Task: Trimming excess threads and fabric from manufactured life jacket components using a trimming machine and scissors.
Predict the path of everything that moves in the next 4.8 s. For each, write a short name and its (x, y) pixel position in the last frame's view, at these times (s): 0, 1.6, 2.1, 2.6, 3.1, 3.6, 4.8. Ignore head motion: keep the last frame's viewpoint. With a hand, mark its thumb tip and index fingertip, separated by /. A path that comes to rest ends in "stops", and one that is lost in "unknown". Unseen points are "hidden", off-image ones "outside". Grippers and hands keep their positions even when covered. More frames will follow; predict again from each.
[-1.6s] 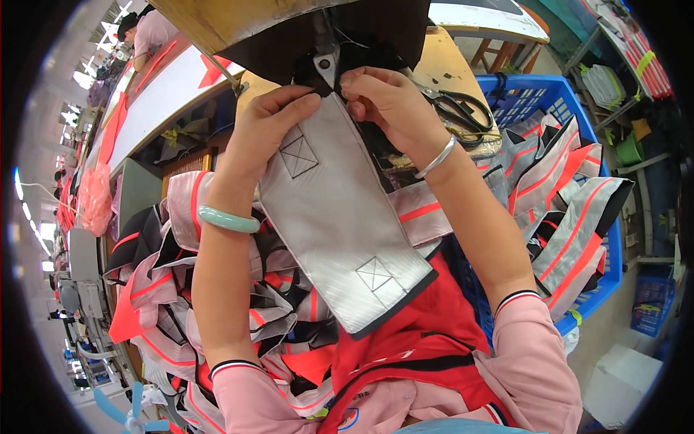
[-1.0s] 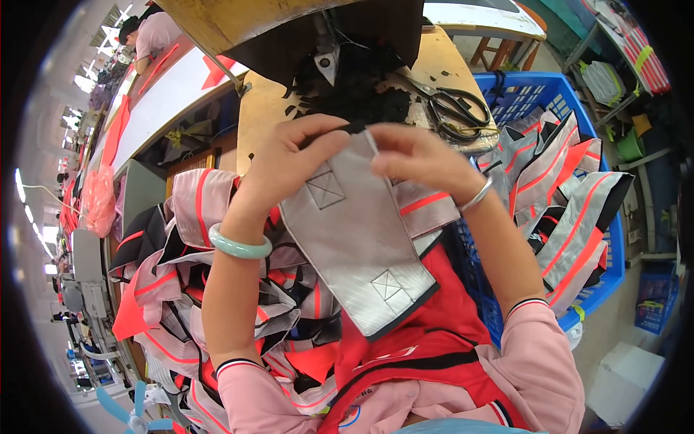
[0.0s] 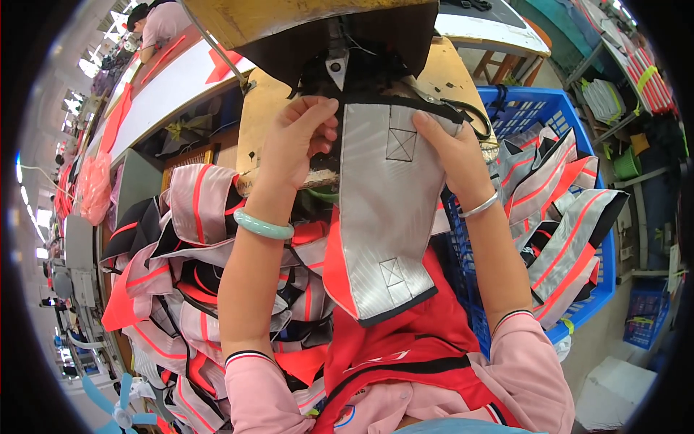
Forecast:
grey and black life jacket panel with neon stripes: (385, 206) (582, 226) (563, 214) stops
grey and black life jacket panel with neon stripes: hidden (223, 250) (225, 243) (199, 277) (319, 291) (322, 214) (324, 216)
left hand: (332, 102)/(329, 106) (324, 256)/(303, 249) (166, 249)/(152, 242) (135, 287)/(131, 280) (305, 252)/(303, 241) (328, 132)/(334, 134) (331, 132)/(336, 131)
right hand: (418, 119)/(413, 115) (665, 172)/(674, 177) (522, 209)/(523, 196) (499, 221)/(498, 208) (335, 295)/(322, 260) (364, 121)/(362, 125) (369, 140)/(373, 117)

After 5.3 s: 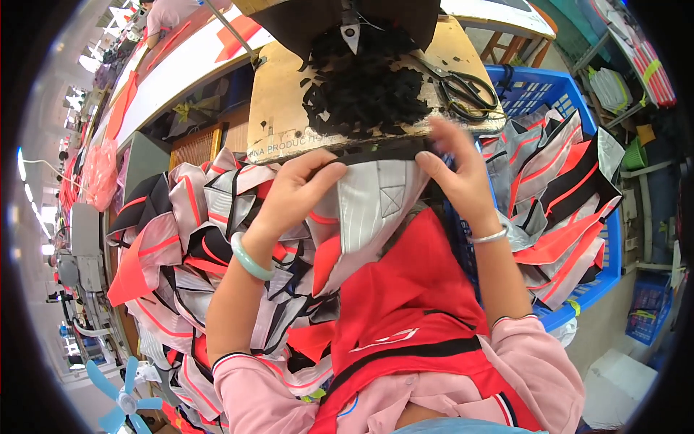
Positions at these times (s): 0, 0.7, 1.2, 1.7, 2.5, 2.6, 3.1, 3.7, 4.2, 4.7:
grey and black life jacket panel with neon stripes: (363, 212) (354, 186) (342, 159) (337, 157) (335, 182) (334, 180) (330, 180) (347, 193) (369, 213) (383, 224)
left hand: (340, 171)/(343, 172) (344, 117)/(342, 114) (339, 71)/(338, 71) (329, 59)/(331, 59) (349, 83)/(345, 81) (346, 80)/(342, 80) (340, 61)/(341, 62) (319, 128)/(321, 121) (333, 186)/(337, 186) (371, 190)/(377, 165)
right hand: (420, 158)/(433, 124) (378, 116)/(385, 110) (372, 71)/(375, 66) (368, 62)/(366, 57) (371, 65)/(370, 75) (368, 65)/(369, 74) (365, 50)/(361, 59) (391, 111)/(383, 100) (409, 172)/(408, 153) (402, 162)/(403, 150)

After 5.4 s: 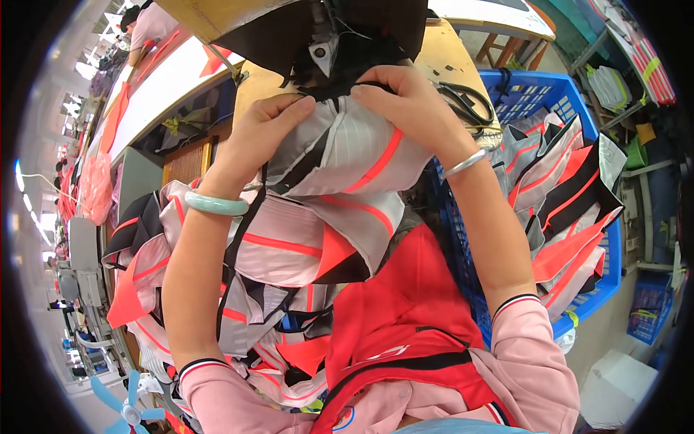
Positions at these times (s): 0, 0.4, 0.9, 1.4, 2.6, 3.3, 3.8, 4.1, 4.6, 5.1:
grey and black life jacket panel with neon stripes: (336, 195) (337, 189) (374, 241) (392, 267) (360, 186) (349, 224) (344, 239) (341, 234) (344, 223) (347, 208)
left hand: (310, 104)/(316, 113) (305, 81)/(313, 93) (335, 164)/(336, 162) (314, 232)/(312, 221) (306, 85)/(302, 88) (309, 145)/(305, 132) (330, 133)/(328, 128) (331, 126)/(327, 125) (315, 95)/(314, 97) (305, 85)/(313, 85)
right hand: (361, 93)/(362, 94) (357, 71)/(355, 76) (376, 196)/(364, 165) (400, 208)/(392, 202) (429, 73)/(420, 88) (434, 299)/(414, 279) (365, 121)/(366, 120) (360, 112)/(361, 111) (345, 82)/(342, 87) (340, 68)/(337, 74)

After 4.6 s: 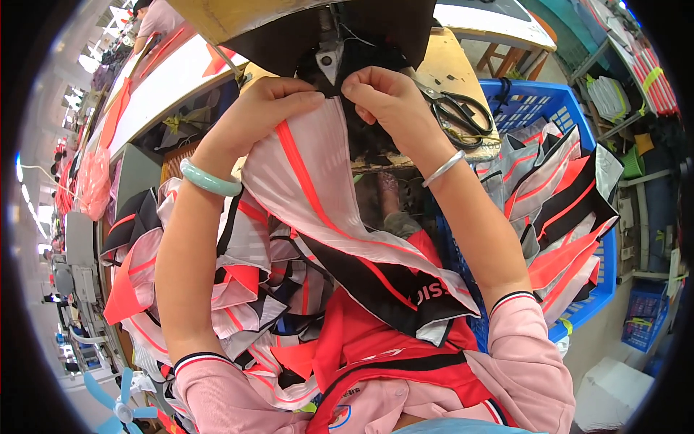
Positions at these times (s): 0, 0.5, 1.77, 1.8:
grey and black life jacket panel with neon stripes: (342, 228) (345, 213) (381, 275) (382, 276)
left hand: (317, 101)/(316, 103) (308, 91)/(315, 91) (340, 246)/(330, 237) (336, 241)/(332, 226)
right hand: (346, 89)/(344, 94) (342, 76)/(339, 81) (373, 236)/(366, 220) (376, 230)/(371, 215)

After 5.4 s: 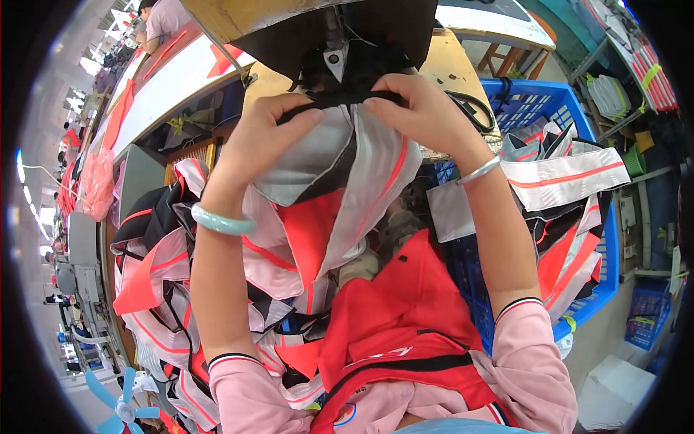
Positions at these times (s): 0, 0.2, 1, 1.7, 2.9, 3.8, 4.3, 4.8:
grey and black life jacket panel with neon stripes: (325, 201) (322, 188) (329, 212) (329, 196) (364, 253) (362, 198) (358, 185) (348, 226)
left hand: (319, 118)/(312, 112) (313, 104)/(310, 105) (322, 135)/(319, 123) (317, 107)/(314, 99) (367, 188)/(370, 172) (317, 113)/(313, 121) (303, 84)/(306, 91) (354, 200)/(349, 193)
right hand: (373, 109)/(380, 103) (364, 96)/(368, 95) (382, 152)/(372, 156) (349, 88)/(348, 94) (346, 229)/(334, 212) (380, 103)/(385, 102) (365, 77)/(370, 78) (333, 263)/(309, 239)

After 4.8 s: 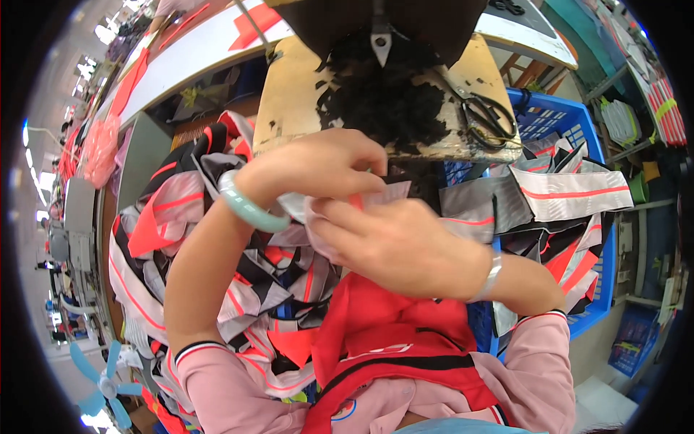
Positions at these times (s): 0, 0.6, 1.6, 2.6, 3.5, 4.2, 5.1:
grey and black life jacket panel with neon stripes: (369, 212) (360, 247) (403, 211) (375, 187) (385, 270) (395, 209) (398, 171)
left hand: (377, 186)/(370, 179) (248, 198)/(244, 192) (356, 154)/(357, 123) (345, 82)/(336, 86) (413, 181)/(397, 183) (334, 139)/(321, 142) (319, 57)/(322, 71)
right hand: (350, 248)/(329, 221) (298, 232)/(302, 219) (419, 126)/(416, 121) (390, 72)/(391, 69) (359, 225)/(350, 200) (423, 128)/(426, 124) (399, 57)/(411, 68)

